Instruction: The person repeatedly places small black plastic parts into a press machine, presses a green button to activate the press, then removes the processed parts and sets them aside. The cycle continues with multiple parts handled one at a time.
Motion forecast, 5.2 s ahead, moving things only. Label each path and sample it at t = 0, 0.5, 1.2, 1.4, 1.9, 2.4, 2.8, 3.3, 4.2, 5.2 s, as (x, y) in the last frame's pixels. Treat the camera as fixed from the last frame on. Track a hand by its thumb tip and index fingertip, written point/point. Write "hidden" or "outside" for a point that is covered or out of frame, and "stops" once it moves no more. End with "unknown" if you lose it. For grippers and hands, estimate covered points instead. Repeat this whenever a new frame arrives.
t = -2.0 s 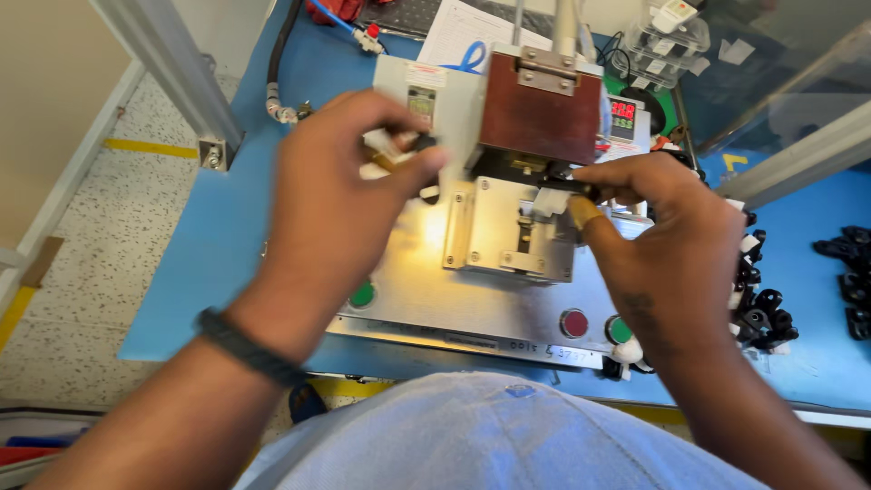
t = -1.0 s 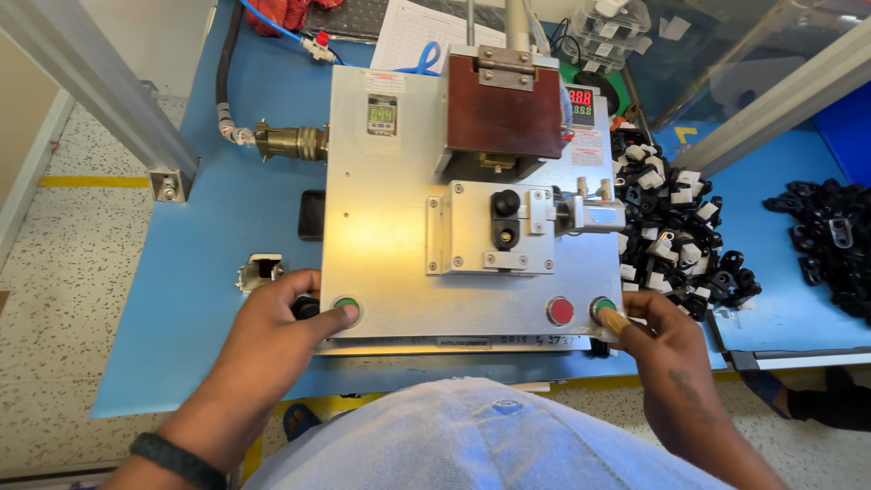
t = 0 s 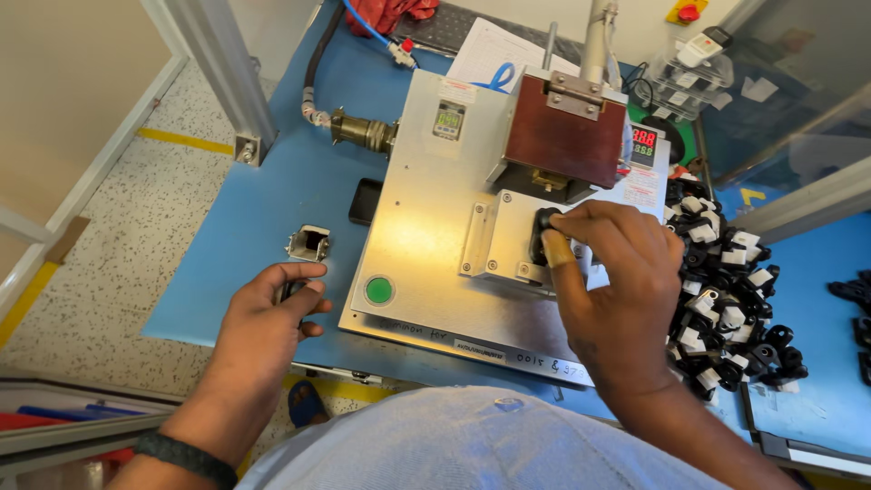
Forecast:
black plastic part: (291, 290) (314, 276) (351, 262) (352, 265) (355, 265) (332, 260) (485, 228) hidden hidden hidden
black plastic part: (543, 234) (548, 241) (551, 239) (551, 239) (551, 239) (551, 239) (551, 239) (505, 124) (344, 269) (308, 266)
black plastic part: hidden hidden hidden hidden hidden (657, 319) (689, 314) (590, 209) (546, 245) (539, 238)
left hand: (321, 286)/(329, 274) (344, 274)/(350, 275) (396, 290)/(378, 268) (396, 291)/(380, 272) (400, 291)/(384, 279) (381, 275)/(362, 257) (531, 236)/(514, 214) (537, 141)/(516, 131) (393, 286)/(377, 278) (335, 260)/(334, 266)
right hand: (551, 239)/(558, 226) (561, 223)/(575, 242) (636, 348)/(656, 334) (631, 355)/(631, 346) (628, 355)/(630, 348) (662, 334)/(667, 313) (705, 318)/(711, 304) (597, 220)/(605, 194) (632, 348)/(653, 330) (555, 231)/(559, 215)

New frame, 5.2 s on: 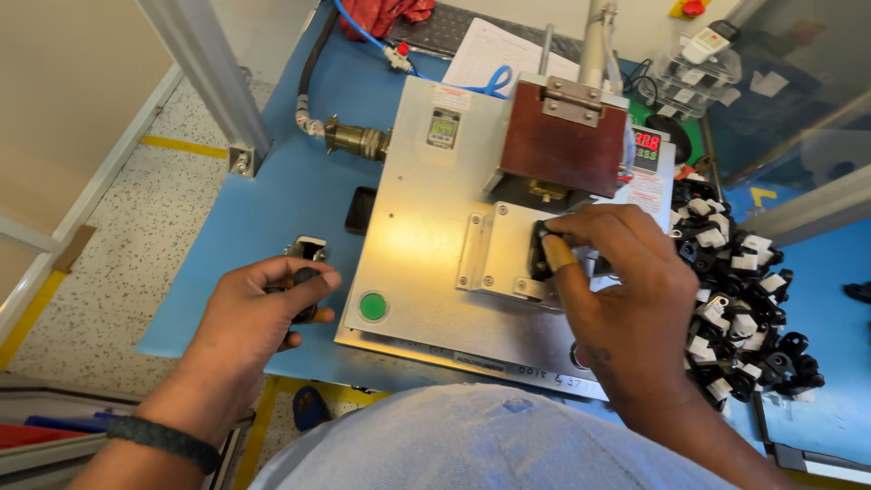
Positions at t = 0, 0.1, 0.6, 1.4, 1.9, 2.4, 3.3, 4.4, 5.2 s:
black plastic part: (305, 283) (299, 280) (305, 266) (345, 283) (344, 281) (321, 271) hidden hidden hidden
black plastic part: (542, 250) (542, 246) (553, 251) (552, 250) (552, 250) (552, 250) (486, 154) (336, 282) (336, 283)
black plastic part: hidden hidden hidden hidden hidden (737, 310) (591, 251) (552, 251) (545, 252)
left hand: (331, 277)/(331, 282) (324, 274)/(326, 279) (344, 266)/(341, 274) (389, 306)/(377, 296) (392, 306)/(374, 300) (375, 285)/(365, 281) (526, 180)/(515, 160) (397, 300)/(377, 291) (392, 305)/(378, 289)
right hand: (557, 246)/(561, 230) (551, 242)/(559, 230) (551, 236)/(559, 239) (641, 374)/(640, 363) (633, 365)/(637, 357) (734, 314)/(746, 302) (613, 259)/(608, 215) (589, 372)/(602, 339) (551, 293)/(561, 245)

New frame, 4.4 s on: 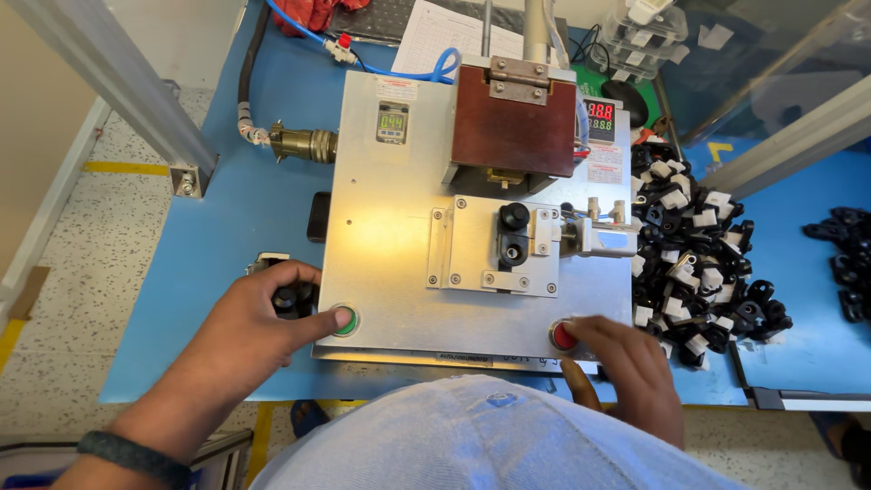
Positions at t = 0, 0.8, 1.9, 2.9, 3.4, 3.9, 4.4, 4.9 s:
right hand: (562, 354)/(571, 319) (511, 282)/(514, 231) (599, 344)/(608, 299) (553, 397)/(555, 361) (514, 320)/(513, 273) (513, 296)/(508, 278) (512, 289)/(514, 274) (532, 300)/(538, 273)

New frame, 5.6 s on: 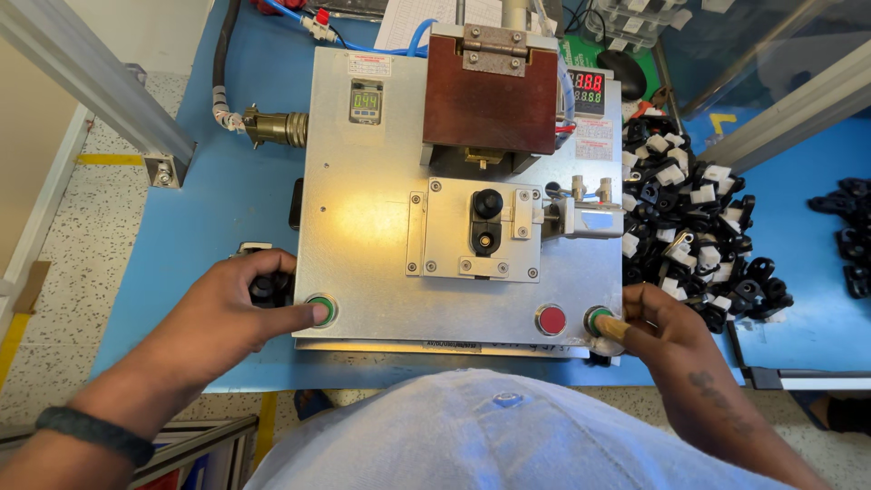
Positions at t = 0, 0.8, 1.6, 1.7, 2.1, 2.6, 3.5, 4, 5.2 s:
black plastic part: (268, 289) (215, 292) (260, 285) (274, 284) (282, 282) (272, 284) (420, 197) hidden hidden
black plastic part: (486, 222) (484, 210) (492, 222) (493, 222) (492, 222) (492, 222) (492, 222) (377, 134) (263, 290)
black plastic part: hidden hidden hidden hidden hidden hidden (646, 186) (529, 217) (478, 222)
left hand: (331, 313)/(316, 295) (256, 286)/(258, 270) (320, 293)/(309, 296) (332, 301)/(319, 295) (339, 305)/(319, 286) (331, 310)/(309, 295) (477, 217)/(449, 181) (407, 157)/(387, 132) (328, 311)/(292, 292)
right hand: (601, 322)/(596, 317) (469, 238)/(466, 220) (498, 223)/(488, 215) (508, 231)/(498, 217) (616, 323)/(624, 308) (602, 317)/(599, 296) (667, 201)/(670, 180) (519, 216)/(518, 189) (597, 319)/(601, 316)

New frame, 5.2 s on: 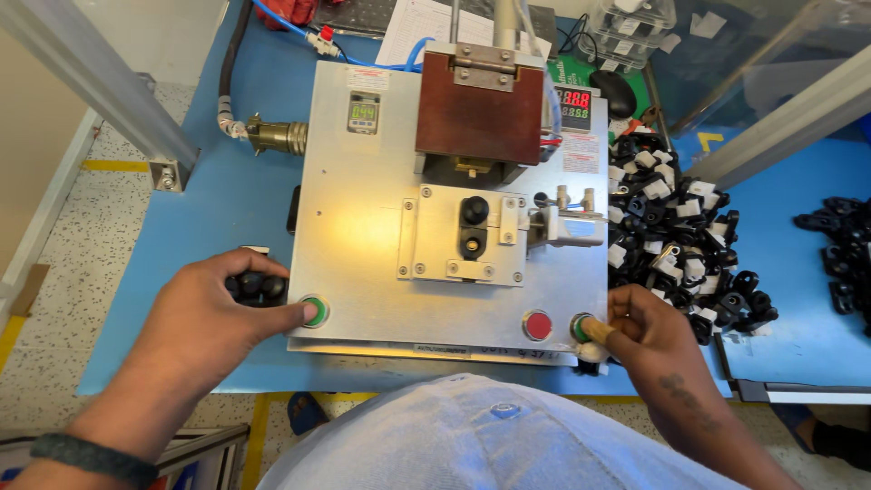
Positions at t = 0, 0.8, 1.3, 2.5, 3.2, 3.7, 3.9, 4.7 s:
black plastic part: (472, 227) (466, 225) (466, 229) (472, 228) (472, 228) (472, 228) (477, 222) (254, 300)
black plastic part: hidden hidden hidden hidden hidden (685, 221) (653, 195) (483, 230)
small brass rod tool: hidden hidden hidden (272, 296) (262, 314) (434, 216) (450, 210) hidden
left hand: (321, 309)/(287, 289) outside outside (325, 302)/(317, 297) (312, 306)/(286, 283) (480, 226)/(465, 184) (497, 231)/(485, 196) (279, 302)/(292, 295)
right hand: (587, 324)/(591, 322) (461, 242)/(466, 208) (459, 232)/(464, 225) (587, 333)/(587, 323) (602, 304)/(602, 292) (704, 222)/(705, 206) (691, 202)/(677, 179) (468, 289)/(460, 236)

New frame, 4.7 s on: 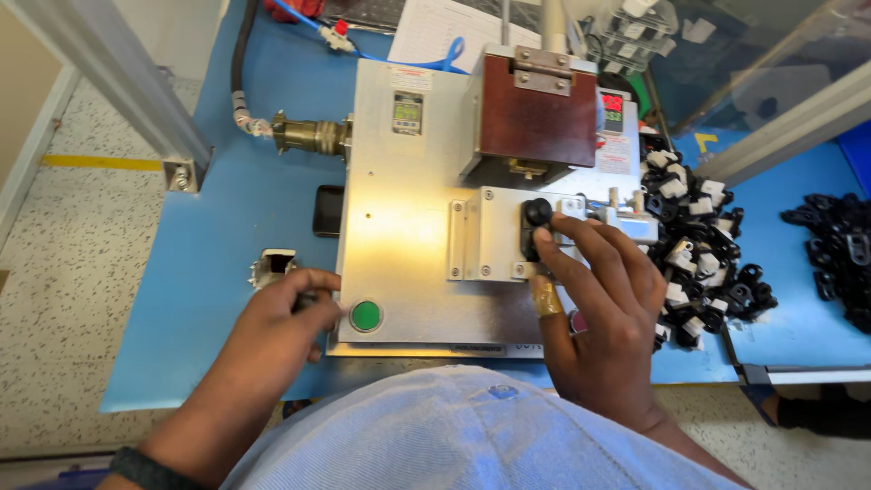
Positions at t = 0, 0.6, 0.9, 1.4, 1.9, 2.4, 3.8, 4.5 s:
black plastic part: (305, 301) (315, 300) (313, 306) (325, 312) (325, 305) (326, 301) (311, 298) hidden
black plastic part: (536, 227) (519, 225) (519, 225) (523, 221) (533, 219) (540, 222) (483, 217) (495, 212)
left hand: (340, 303)/(347, 295) (371, 304)/(364, 299) (371, 308)/(362, 307) (384, 330)/(355, 287) (382, 331)/(355, 288) (380, 314)/(361, 299) (377, 296)/(358, 289) (553, 221)/(537, 193)
right hand: (544, 284)/(541, 234) (627, 330)/(621, 311) (616, 316)/(612, 310) (539, 238)/(548, 205) (539, 220)/(549, 217) (538, 202)/(547, 206) (626, 301)/(620, 290) (692, 213)/(692, 196)

